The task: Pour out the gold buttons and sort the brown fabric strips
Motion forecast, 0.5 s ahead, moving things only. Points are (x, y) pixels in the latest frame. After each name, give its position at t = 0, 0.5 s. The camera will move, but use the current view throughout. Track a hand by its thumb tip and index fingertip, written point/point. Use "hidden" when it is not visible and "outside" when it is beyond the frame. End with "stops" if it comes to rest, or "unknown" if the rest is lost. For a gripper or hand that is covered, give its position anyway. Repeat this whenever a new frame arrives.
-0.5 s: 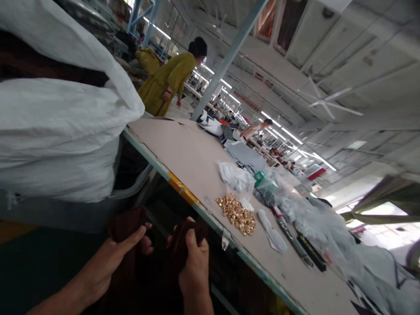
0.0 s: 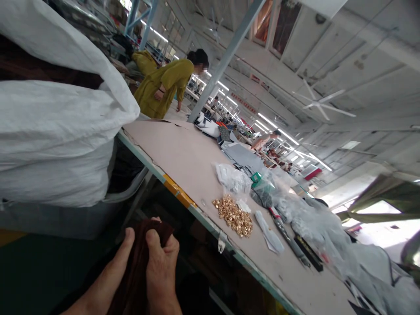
left hand: (141, 232)/(158, 239) (155, 243)/(154, 231)
right hand: (144, 229)/(142, 224) (164, 229)/(159, 219)

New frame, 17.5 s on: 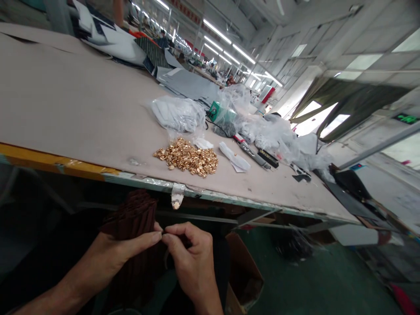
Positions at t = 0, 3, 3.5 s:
small bunch of brown fabric strips: hidden (71, 145) (95, 147)
right hand: (166, 235)/(159, 236) (50, 84)/(83, 94) (102, 105)/(110, 104)

